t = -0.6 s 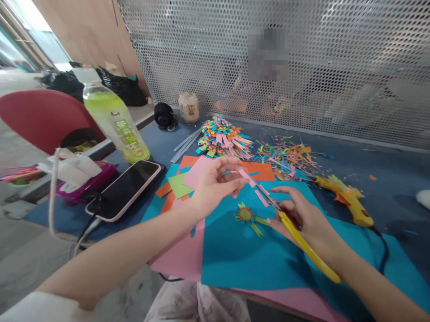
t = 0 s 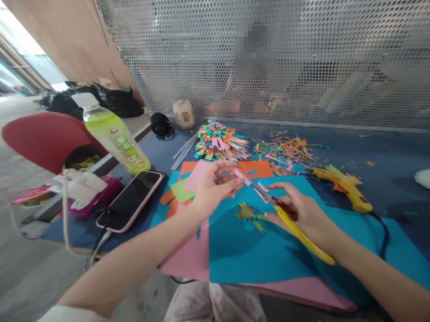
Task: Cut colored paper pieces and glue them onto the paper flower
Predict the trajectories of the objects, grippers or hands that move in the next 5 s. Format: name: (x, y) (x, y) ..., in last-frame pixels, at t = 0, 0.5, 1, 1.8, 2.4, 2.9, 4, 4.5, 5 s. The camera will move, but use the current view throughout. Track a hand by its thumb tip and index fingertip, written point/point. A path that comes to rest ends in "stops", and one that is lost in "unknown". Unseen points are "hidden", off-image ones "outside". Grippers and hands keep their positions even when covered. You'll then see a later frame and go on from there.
scissors with yellow and red handles: (278, 207) (277, 208) (277, 208) (277, 208) (280, 205) (283, 194) (283, 193) (280, 195) (279, 198)
left hand: (244, 180)/(234, 167) (243, 180)/(233, 166) (246, 183)/(234, 165) (247, 183)/(234, 164) (249, 186)/(236, 167) (239, 187)/(241, 181) (264, 206)/(264, 173) (251, 196)/(254, 174) (261, 186)/(259, 189)
right hand: (265, 213)/(269, 193) (267, 215)/(268, 194) (267, 216)/(267, 192) (268, 215)/(268, 192) (269, 210)/(269, 191) (274, 197)/(279, 182) (273, 198)/(279, 179) (273, 199)/(277, 180) (267, 201)/(275, 181)

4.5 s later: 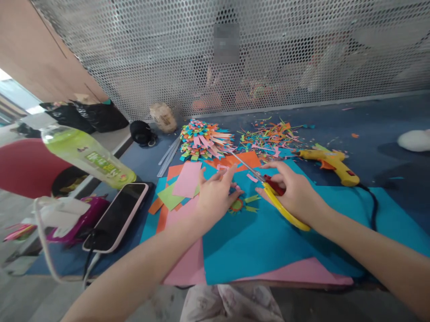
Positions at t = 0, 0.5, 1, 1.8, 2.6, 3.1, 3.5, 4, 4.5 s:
scissors with yellow and red handles: (267, 184) (264, 187) (266, 185) (270, 193) (269, 196) stops
pink paper strip: (249, 187) (245, 187) (250, 186) (224, 169) stops
left hand: (240, 190)/(239, 167) (245, 179)/(246, 181) (250, 190)/(254, 189) (222, 169)/(224, 174) (222, 170)/(223, 174) (225, 172)/(226, 177) stops
right hand: (261, 190)/(262, 169) (253, 192)/(259, 170) (256, 194)/(260, 172) (255, 203)/(255, 174) (255, 207)/(253, 177) stops

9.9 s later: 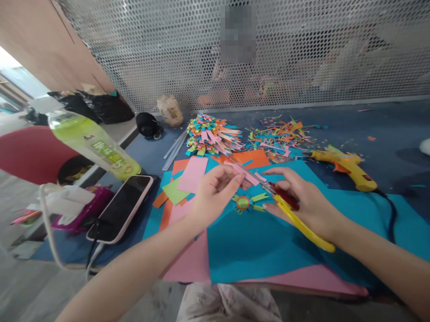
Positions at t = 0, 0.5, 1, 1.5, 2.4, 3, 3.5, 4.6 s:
scissors with yellow and red handles: (277, 197) (278, 197) (280, 184) (279, 180) (281, 178) (281, 175) (276, 180) (274, 197)
pink paper strip: (247, 175) (246, 173) (240, 170) (223, 171) hidden hidden hidden hidden
left hand: (244, 174)/(243, 180) (245, 175)/(244, 179) (240, 172)/(240, 177) (215, 174)/(217, 177) (235, 185)/(235, 169) (243, 192)/(252, 168) (244, 187)/(255, 176) (262, 172)/(279, 163)
right hand: (263, 205)/(264, 179) (263, 205)/(264, 180) (268, 190)/(272, 170) (273, 184)/(277, 167) (274, 183)/(279, 165) (275, 180)/(280, 160) (275, 189)/(273, 155) (278, 203)/(262, 167)

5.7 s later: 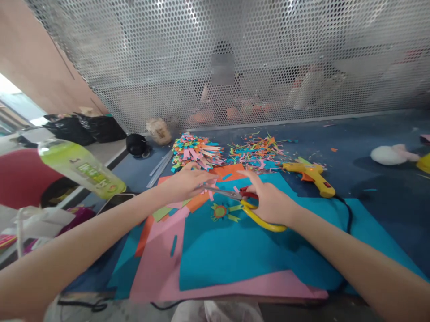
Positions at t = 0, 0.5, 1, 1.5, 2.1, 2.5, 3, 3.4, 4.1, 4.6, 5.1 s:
scissors with yellow and red handles: (243, 199) (243, 197) (243, 197) (243, 198) (243, 199) (243, 198) (245, 193) (255, 179) (254, 180) stops
yellow hot glue gun: (314, 175) (314, 175) (314, 175) (314, 175) (314, 175) (314, 175) (314, 175) (314, 175) (314, 175) (314, 175) (307, 167)
left hand: (208, 186)/(218, 179) (189, 207)/(205, 190) (191, 204)/(212, 194) (189, 207)/(205, 193) (196, 212)/(211, 193) (204, 220)/(206, 192) (205, 179)/(204, 170) (240, 160)/(242, 160) (212, 200)/(217, 189) (209, 201)/(219, 195) (203, 193)/(207, 191)
right hand: (247, 207)/(237, 172) (246, 206)/(238, 170) (245, 206)/(238, 172) (245, 206)/(237, 171) (245, 206)/(237, 173) (245, 207)/(236, 173) (245, 199)/(241, 169) (248, 190)/(250, 165) (252, 186)/(254, 165) (258, 190)/(260, 168) (284, 165)/(300, 157)

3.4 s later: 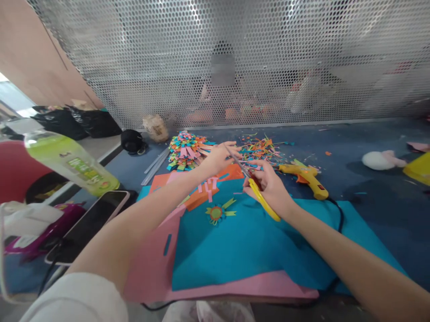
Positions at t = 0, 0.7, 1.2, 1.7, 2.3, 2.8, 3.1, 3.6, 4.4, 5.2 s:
yellow hot glue gun: (309, 177) (309, 177) (309, 177) (301, 169) (308, 158) (287, 155) (281, 153) (269, 154) (262, 149) (276, 141)
left hand: (237, 160)/(239, 160) (208, 199)/(214, 189) (205, 200)/(215, 194) (200, 192)/(204, 190) (197, 189)/(200, 188) (203, 197)/(207, 197) (203, 200)/(209, 199) (205, 202)/(211, 201) (209, 196)/(209, 186) (240, 158)/(244, 157)
right hand: (244, 190)/(248, 165) (248, 187)/(251, 165) (254, 190)/(257, 169) (281, 166)/(297, 159) (299, 159)/(320, 159) (277, 163)/(295, 157) (270, 161)/(289, 155) (261, 162)/(276, 156) (263, 161)/(269, 157) (272, 154)/(283, 149)

